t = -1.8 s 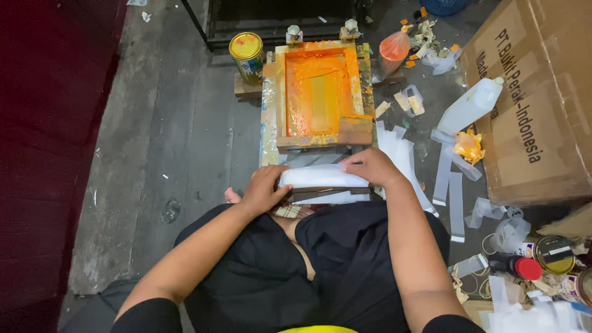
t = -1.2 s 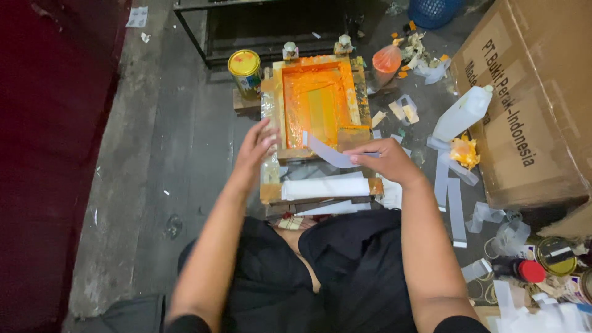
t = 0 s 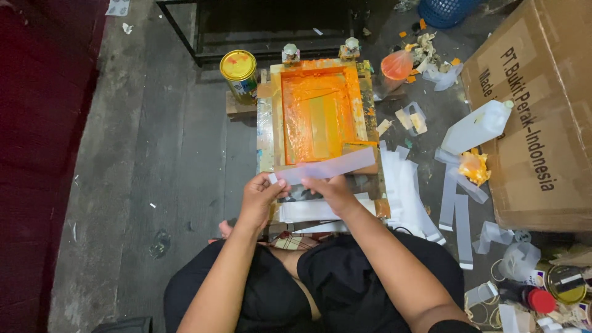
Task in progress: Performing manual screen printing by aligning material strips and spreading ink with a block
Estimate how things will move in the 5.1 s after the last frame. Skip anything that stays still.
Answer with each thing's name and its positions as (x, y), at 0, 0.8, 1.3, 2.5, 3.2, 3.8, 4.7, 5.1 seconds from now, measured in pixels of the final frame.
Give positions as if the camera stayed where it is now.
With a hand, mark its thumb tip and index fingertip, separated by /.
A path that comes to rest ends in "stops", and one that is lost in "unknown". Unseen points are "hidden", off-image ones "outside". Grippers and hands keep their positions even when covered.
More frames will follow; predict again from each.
translucent plastic strip: (324, 167) (309, 167) (305, 162) (308, 161) (319, 163) (332, 177) (317, 168) (311, 166)
left hand: (284, 182)/(281, 180) (270, 178)/(264, 177) (259, 173)/(258, 169) (264, 175)/(259, 167) (275, 177)/(269, 172) (298, 190)/(292, 182) (274, 176)/(267, 173) (267, 172)/(260, 172)
right hand: (300, 180)/(304, 174) (324, 164)/(327, 164) (347, 153)/(347, 146) (347, 155)/(352, 145) (317, 171)/(316, 167) (300, 178)/(295, 171) (322, 161)/(319, 154) (325, 158)/(323, 152)

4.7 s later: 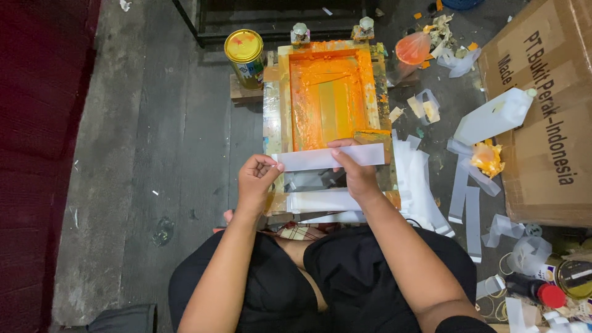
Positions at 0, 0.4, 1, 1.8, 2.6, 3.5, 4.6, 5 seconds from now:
translucent plastic strip: (328, 158) (321, 156) (313, 154) (305, 152) (315, 154) (316, 171) (315, 186) (316, 183)
wooden squeegee block: (373, 139) (373, 139) (373, 139) (373, 139) (373, 139) (373, 139) (371, 148) (389, 129)
left hand: (282, 166)/(275, 163) (276, 162)/(268, 161) (267, 159)/(258, 160) (260, 157)/(247, 157) (276, 168)/(266, 156) (290, 202)/(298, 179) (281, 214)/(293, 193) (288, 202)/(303, 185)
right hand: (334, 151)/(330, 144) (338, 148)/(335, 141) (343, 144)/(341, 138) (343, 145)/(344, 137) (356, 138)/(357, 131) (350, 157)/(362, 120) (358, 162)/(356, 139) (364, 147)/(367, 131)

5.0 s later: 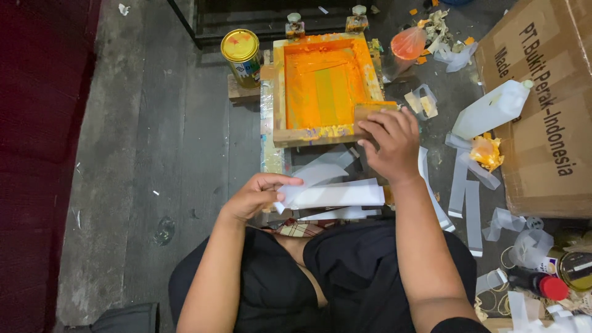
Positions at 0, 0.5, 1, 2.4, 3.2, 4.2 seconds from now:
translucent plastic strip: (312, 178) (316, 142) (324, 127) hidden hidden hidden
wooden printing screen with orange ink: (327, 90) (327, 72) (331, 69) (327, 101) stops
wooden squeegee block: (374, 115) (391, 82) (408, 75) (373, 143) (329, 88) (319, 140)
left hand: (285, 197)/(299, 180) (320, 177)/(319, 152) (330, 158)/(327, 139) (284, 176)/(276, 153) (285, 163)/(274, 139) (283, 163)/(273, 141)
right hand: (359, 141)/(362, 124) (365, 105)/(377, 86) (366, 103)/(380, 81) (356, 162)/(353, 129) (335, 99)/(323, 93) (329, 140)/(324, 137)

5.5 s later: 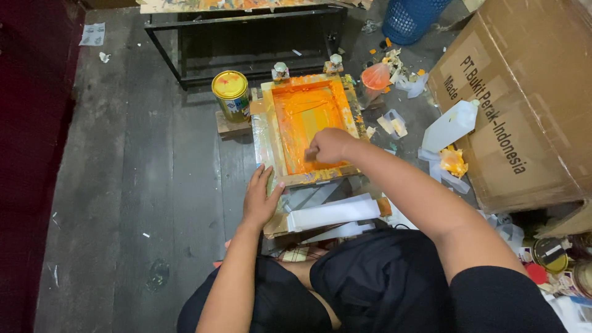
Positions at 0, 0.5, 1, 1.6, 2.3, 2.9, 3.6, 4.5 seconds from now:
wooden squeegee block: (321, 153) (309, 124) (320, 158) (314, 115) (325, 162) (311, 123) (317, 145) (322, 157)
right hand: (320, 156)/(314, 156) (312, 136)/(302, 127) (325, 163)/(317, 161) (316, 121)/(309, 119) (323, 167)/(320, 167) (311, 132)/(298, 119) (317, 151)/(311, 151) (324, 169)/(315, 162)

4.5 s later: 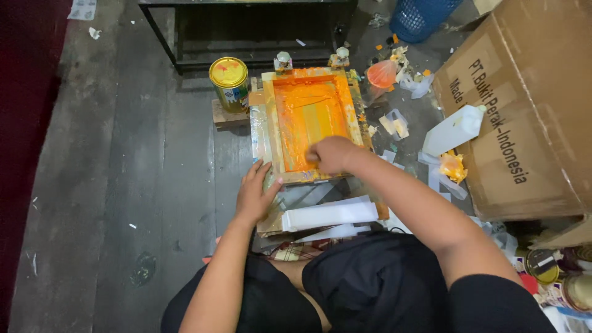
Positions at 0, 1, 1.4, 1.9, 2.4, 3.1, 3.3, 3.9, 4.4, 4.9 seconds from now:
translucent plastic strip: hidden hidden hidden (326, 161) (321, 153) (307, 198) (309, 194) (312, 175) (324, 179) (310, 176)
wooden printing screen with orange ink: (313, 125) (318, 124) (320, 122) (325, 106) (323, 103) (321, 119) (318, 123) stops
wooden squeegee block: (323, 156) (358, 151) (361, 148) (372, 118) (372, 112) (365, 144) (360, 155) stops
left hand: (282, 180)/(271, 164) (273, 197)/(273, 175) (273, 197)/(271, 182) (318, 186)/(315, 174) (318, 186)/(320, 172) (267, 207)/(271, 201) (269, 203)/(272, 199) (265, 187)/(269, 185) (296, 196)/(293, 189) (281, 192)/(277, 185)
right hand: (324, 168)/(314, 160) (348, 182)/(342, 146) (350, 175)/(349, 144) (358, 145)/(375, 121) (359, 139)/(382, 111) (353, 171)/(361, 139) (350, 179)/(350, 148) (316, 194)/(320, 174) (296, 202)/(297, 188) (322, 170)/(325, 165)

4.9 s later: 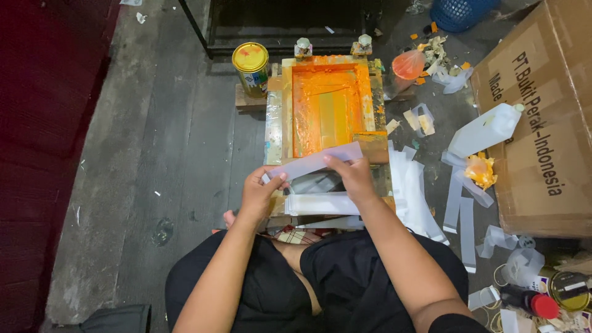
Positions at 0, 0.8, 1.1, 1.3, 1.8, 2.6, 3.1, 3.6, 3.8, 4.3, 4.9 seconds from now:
translucent plastic strip: (313, 163) (314, 152) (312, 152) (312, 153) (312, 154) (315, 154) (294, 157) (242, 157) (239, 158) (233, 160) (242, 162)
left hand: (284, 176)/(282, 168) (272, 168)/(272, 162) (268, 169)/(271, 162) (267, 169)/(271, 161) (267, 180)/(272, 162) (275, 172)/(273, 160) (247, 174)/(251, 163) (222, 184)/(225, 176) (225, 181)/(228, 174) (231, 179)/(233, 168) (240, 183)/(242, 174)
right hand: (325, 158)/(329, 153) (350, 145)/(351, 140) (353, 146)/(352, 140) (354, 146)/(350, 139) (359, 143)/(352, 138) (351, 146)/(359, 125) (337, 151)/(337, 141) (255, 126)/(255, 117) (248, 131)/(243, 123) (232, 151)/(238, 137) (237, 156)/(240, 142)

